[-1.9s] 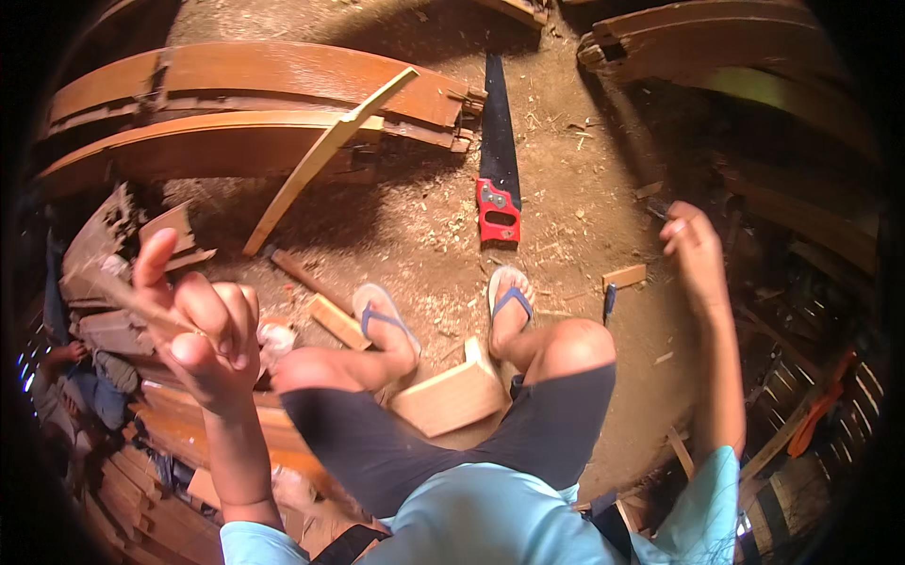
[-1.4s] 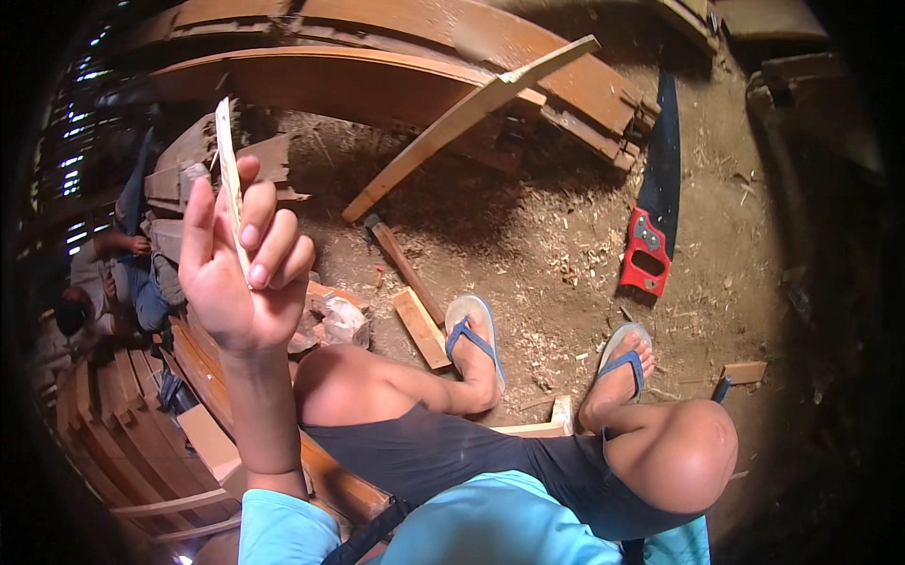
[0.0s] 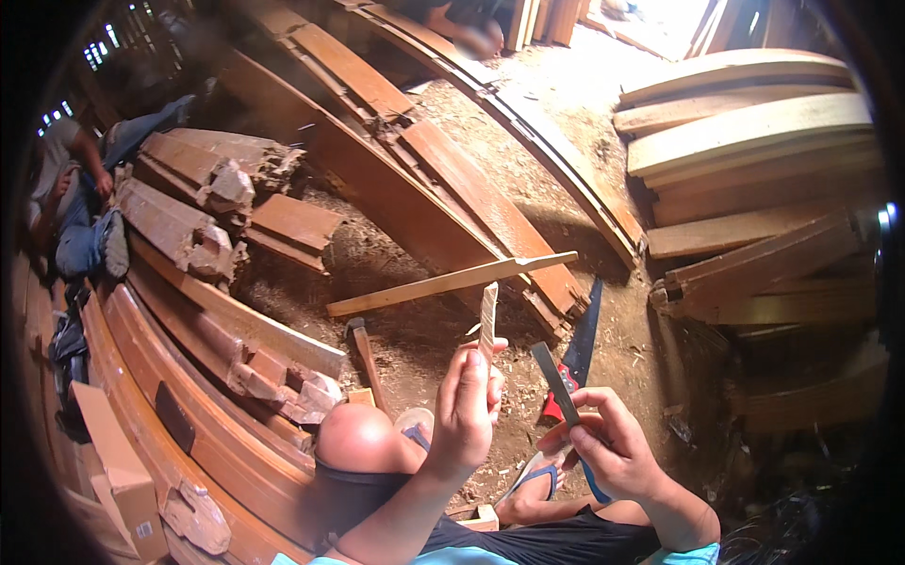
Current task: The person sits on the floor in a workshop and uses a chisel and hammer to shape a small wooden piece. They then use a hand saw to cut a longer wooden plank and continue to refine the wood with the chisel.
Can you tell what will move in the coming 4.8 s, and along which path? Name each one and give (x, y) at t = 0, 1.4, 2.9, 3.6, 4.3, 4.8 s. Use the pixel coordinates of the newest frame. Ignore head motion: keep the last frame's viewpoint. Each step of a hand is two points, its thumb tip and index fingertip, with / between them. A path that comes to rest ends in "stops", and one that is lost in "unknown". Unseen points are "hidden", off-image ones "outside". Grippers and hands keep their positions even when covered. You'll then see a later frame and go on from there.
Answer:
small pale wooden stick: (488, 328) (499, 364) (494, 362) (542, 387) (506, 371) (500, 368)
blue-handled chisel: (571, 417) (534, 400) (517, 396) (605, 402) (585, 375) (531, 379)
left hand: (473, 353)/(501, 365) (479, 375)/(505, 387) (476, 371)/(505, 388) (535, 399)/(536, 421) (486, 361)/(526, 362) (480, 366)/(516, 386)
right hand: (572, 433)/(564, 402) (551, 460)/(539, 400) (507, 462)/(524, 392) (566, 402)/(567, 390) (576, 393)/(580, 356) (553, 440)/(541, 386)

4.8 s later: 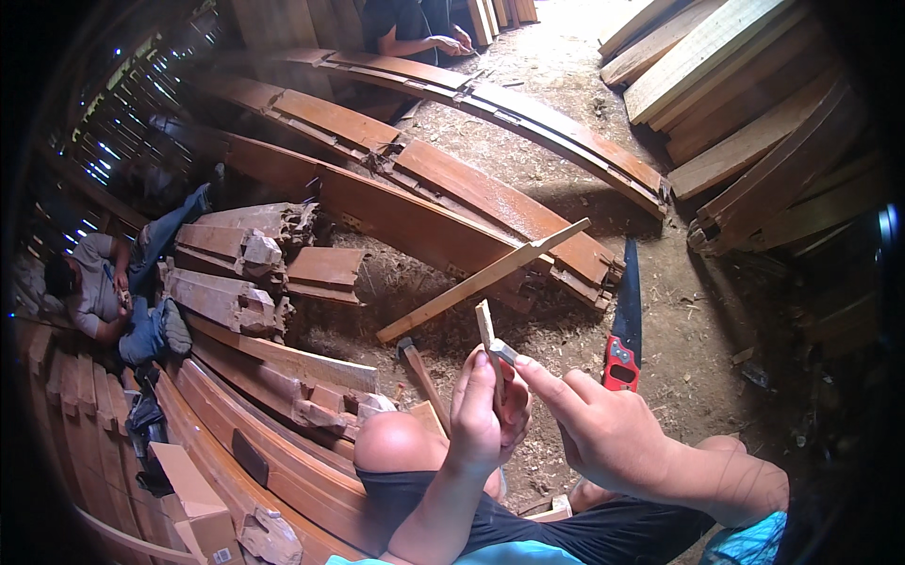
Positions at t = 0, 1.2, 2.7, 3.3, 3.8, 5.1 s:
small pale wooden stick: (491, 353) (503, 368) (592, 372) (574, 368) (612, 386) hidden
blue-handled chisel: (512, 357) (521, 348) (626, 371) (611, 350) (615, 377) (624, 306)
left hand: (472, 355)/(511, 368) (489, 370)/(519, 387) (579, 398)/(588, 378) (559, 393)/(564, 375) (592, 414)/(590, 394) (587, 372)/(580, 358)
right hand: (566, 419)/(530, 364) (561, 425)/(532, 360) (597, 345)/(610, 344) (589, 363)/(588, 350) (597, 398)/(599, 386) (616, 331)/(633, 315)

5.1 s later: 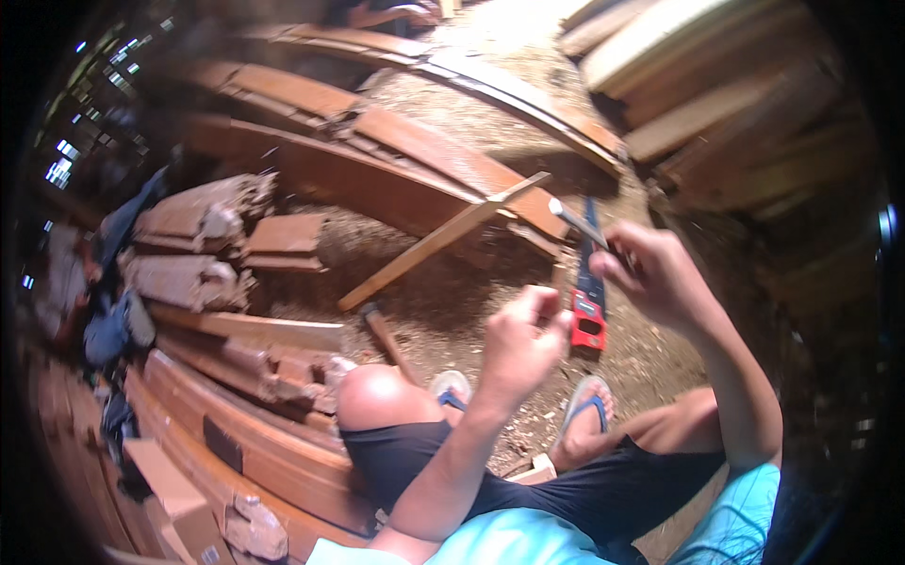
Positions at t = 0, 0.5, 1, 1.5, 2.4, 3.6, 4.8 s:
blue-handled chisel: (601, 243) (634, 365) (632, 402) (624, 399) (613, 388) (610, 361) (506, 328)
claw hammer with wooden handle: (386, 342) (386, 342) (386, 342) (384, 346) (403, 313) (635, 331) (643, 307)
left hand: (567, 312)/(559, 299) (534, 349)/(523, 343) (497, 338)/(472, 326) (405, 368)/(380, 373) (415, 331)/(401, 341) (590, 382)/(591, 351) (521, 323)/(504, 319)
right hand: (595, 267)/(610, 253) (628, 369)/(625, 369) (627, 402)/(631, 392) (616, 405)/(619, 395) (587, 414)/(587, 411) (638, 316)/(628, 322) (643, 326)/(651, 308)

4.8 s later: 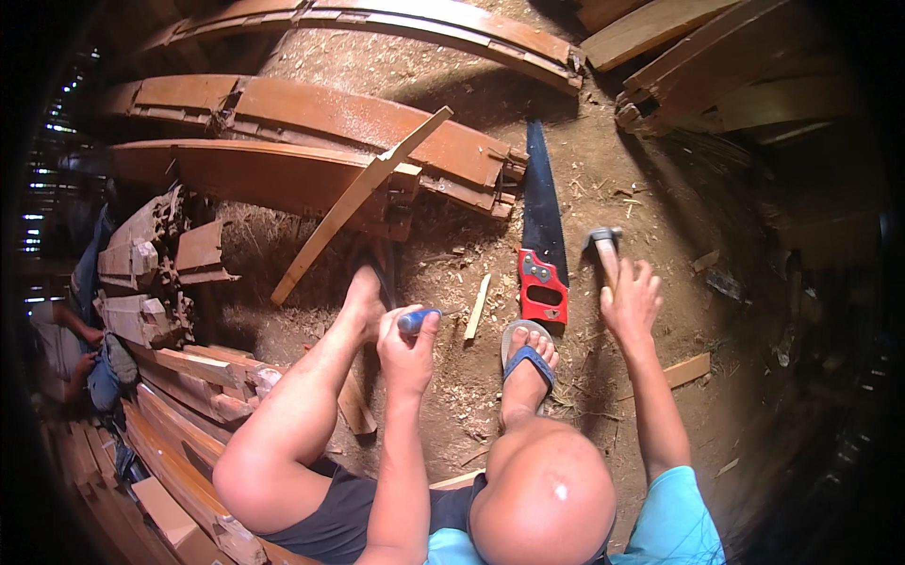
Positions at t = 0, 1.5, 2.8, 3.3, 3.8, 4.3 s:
small pale wooden stick: (477, 307) (487, 312) (495, 302) (498, 312) stops
blue-handled chisel: (417, 322) (414, 321) (422, 306) (430, 321) (470, 318) (469, 321)
claw hammer with wooden handle: (609, 266) (614, 297) (614, 297) (614, 297) (615, 285) (614, 288)
left hand: (432, 315)/(415, 309) (415, 316)/(405, 315) (433, 302)/(417, 303) (449, 315)/(433, 313) (484, 325)/(475, 307) (483, 328)/(470, 315)
right hand: (614, 285)/(623, 261) (511, 314)/(515, 311) (501, 302)/(499, 294) (514, 291)/(516, 289) (609, 315)/(624, 295) (611, 313)/(627, 307)

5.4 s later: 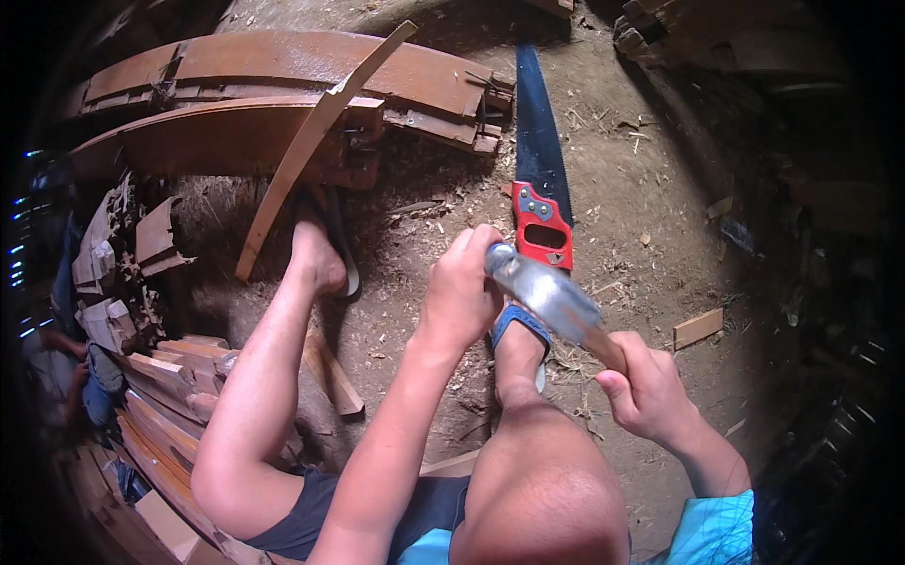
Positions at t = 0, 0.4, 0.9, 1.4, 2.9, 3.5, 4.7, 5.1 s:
blue-handled chisel: (495, 258) (501, 262) (489, 269) (473, 265) (522, 276) (527, 266) (520, 273) (509, 282)
claw hammer with wooden handle: (591, 336) (646, 346) (601, 346) (734, 299) (715, 347) (624, 361) (664, 355) (635, 346)
left hand: (499, 263)/(499, 239) (505, 274)/(503, 248) (505, 273)/(500, 253) (496, 271)/(477, 255) (516, 284)/(513, 258) (519, 271)/(512, 252) (510, 281)/(509, 251) (508, 281)/(496, 259)
right hand: (596, 378)/(604, 344) (622, 408)/(626, 374) (606, 382)/(606, 351) (702, 392)/(676, 342) (695, 422)/(679, 366) (618, 391)/(625, 363) (619, 385)/(627, 363) (627, 375)/(638, 347)

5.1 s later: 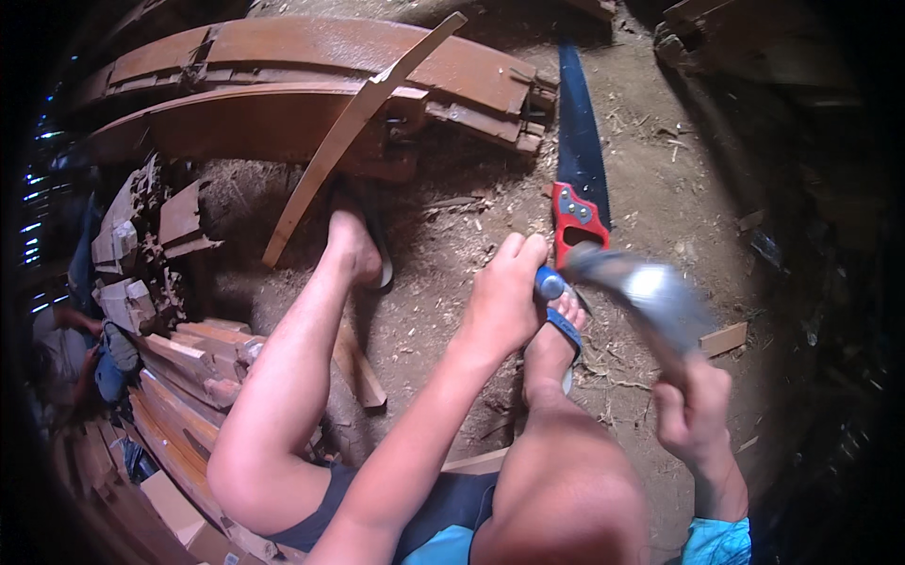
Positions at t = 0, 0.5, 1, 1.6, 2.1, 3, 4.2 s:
small pale wooden stick: hidden (521, 266) (521, 266) (521, 266) (540, 256) hidden hidden
blue-handled chisel: (547, 282) (420, 234) (491, 269) (642, 324) (631, 327) (636, 314) hidden
claw hammer with wooden handle: (669, 353) (674, 317) (625, 320) (625, 301) stops
left hand: (546, 281)/(535, 259) (437, 241)/(414, 224) (518, 281)/(493, 262) (519, 297)/(505, 249) (553, 264)/(541, 250) (549, 263)/(537, 257) (482, 257)/(476, 260)
right hand: (660, 382)/(671, 354) (659, 353)/(655, 342) (626, 341)/(637, 320) (646, 302)/(643, 298) (630, 298)/(631, 297) (622, 304)/(629, 298) (695, 241)/(692, 249)

